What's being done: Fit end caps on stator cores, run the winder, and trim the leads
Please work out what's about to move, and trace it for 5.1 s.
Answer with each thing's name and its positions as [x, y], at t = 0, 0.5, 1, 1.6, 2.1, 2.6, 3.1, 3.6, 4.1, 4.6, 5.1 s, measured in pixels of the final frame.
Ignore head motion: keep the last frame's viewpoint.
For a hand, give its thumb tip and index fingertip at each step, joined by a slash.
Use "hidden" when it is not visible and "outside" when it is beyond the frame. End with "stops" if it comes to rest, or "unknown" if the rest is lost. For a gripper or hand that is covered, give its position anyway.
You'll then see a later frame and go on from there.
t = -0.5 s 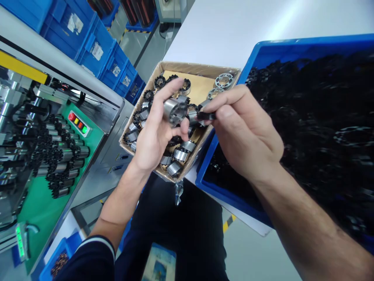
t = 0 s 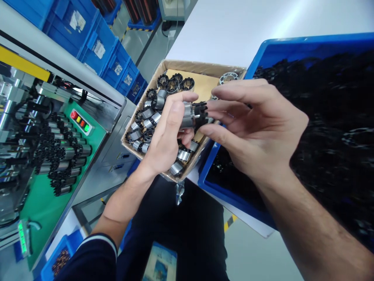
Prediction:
steel stator core: [186, 115] [186, 120] [165, 74] [167, 71] [174, 70] stops
steel stator core: [228, 78] [228, 78] [228, 78] [228, 78] [230, 76] [195, 62] [146, 180] [185, 146] [205, 139] [211, 146] [206, 149]
steel stator core: [221, 94] [221, 94] [221, 94] [221, 94] [221, 91] [205, 92] [150, 193] [185, 163] [203, 159] [206, 165] [201, 166]
black plastic end cap: [200, 115] [196, 121] [158, 74] hidden hidden hidden hidden hidden hidden hidden hidden
handful of black plastic end caps: hidden hidden hidden [259, 119] [257, 125] [263, 125] [272, 124] [269, 126] [243, 142] [252, 147] [248, 152]
left hand: [178, 98]/[198, 100] [180, 100]/[201, 108] [185, 72]/[170, 66] [178, 72]/[171, 71] [216, 91]/[227, 87] [207, 87]/[205, 72] [147, 172]/[159, 175] [216, 154]/[201, 144] [219, 126]/[227, 114] [212, 124]/[228, 120] [208, 122]/[234, 127]
right hand: [195, 128]/[212, 100] [193, 139]/[209, 96] [242, 105]/[251, 89] [252, 121]/[246, 121] [245, 136]/[242, 125] unknown

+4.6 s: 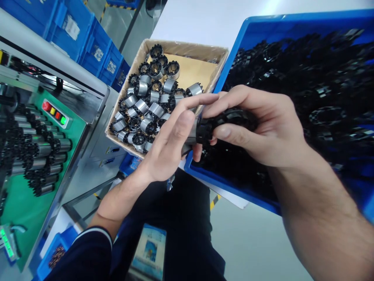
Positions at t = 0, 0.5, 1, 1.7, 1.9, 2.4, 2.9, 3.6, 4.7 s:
steel stator core: [192, 129] [188, 133] [183, 128] [179, 127] [177, 125] [188, 120] [188, 117] [185, 50] [194, 74]
steel stator core: [186, 148] [183, 150] [179, 147] [181, 144] [182, 144] [183, 141] [183, 142] hidden [207, 103]
handful of black plastic end caps: [227, 124] [225, 131] [223, 126] [248, 124] [240, 126] [236, 122] [231, 122] [295, 74] [273, 108]
left hand: [190, 103]/[208, 101] [187, 102]/[215, 109] [184, 92]/[219, 108] [230, 125]/[191, 117] [232, 114]/[201, 108] [186, 80]/[199, 93] [197, 93]/[207, 101] [207, 38]/[197, 35] [223, 49]/[232, 77]
right hand: [206, 138]/[206, 118] [194, 142]/[194, 129] [191, 136]/[193, 117] [196, 135]/[218, 120] [193, 145]/[208, 122] [188, 143]/[201, 110] [191, 141]/[199, 104] [322, 37]/[280, 35] [205, 125]/[238, 75]

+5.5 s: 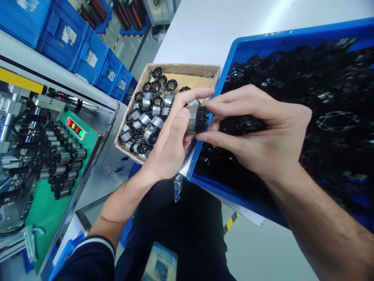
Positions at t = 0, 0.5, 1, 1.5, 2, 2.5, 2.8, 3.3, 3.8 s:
steel stator core: [192, 119] [179, 124] [183, 117] [198, 119] [195, 125] [201, 69] [199, 85] hidden hidden
handful of black plastic end caps: [240, 125] [228, 122] [218, 120] [215, 120] [223, 128] [268, 94] hidden hidden hidden
left hand: [205, 101]/[216, 98] [195, 106]/[194, 116] [182, 103]/[192, 98] [201, 97]/[211, 108] [224, 113]/[218, 111] [205, 78]/[210, 68] [167, 127]/[169, 108] [87, 256]/[100, 240] [44, 243]/[47, 236]
right hand: [189, 137]/[203, 114] [193, 133]/[200, 101] [203, 121]/[212, 112] [201, 111]/[209, 113] [194, 124]/[193, 124] [242, 90]/[235, 91] [222, 115]/[227, 117] [212, 116]/[220, 110] [184, 170]/[199, 148]

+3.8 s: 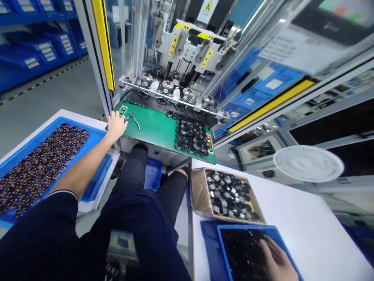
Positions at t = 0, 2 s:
wire cutters: [132, 119] [231, 94]
right hand: [259, 236]/[264, 238] [229, 85]/[234, 96]

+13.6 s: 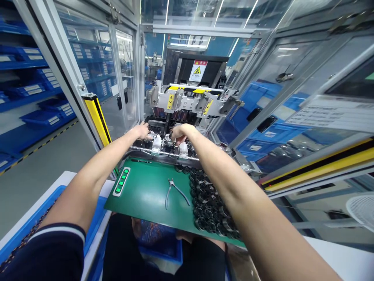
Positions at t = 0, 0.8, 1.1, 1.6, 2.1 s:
copper-wound stator: [147, 134] [141, 143] [137, 176] stops
left hand: [151, 139]/[149, 133] [144, 150]/[143, 149] [137, 184]/[134, 181] [195, 146]/[195, 140] [199, 142]/[191, 143]

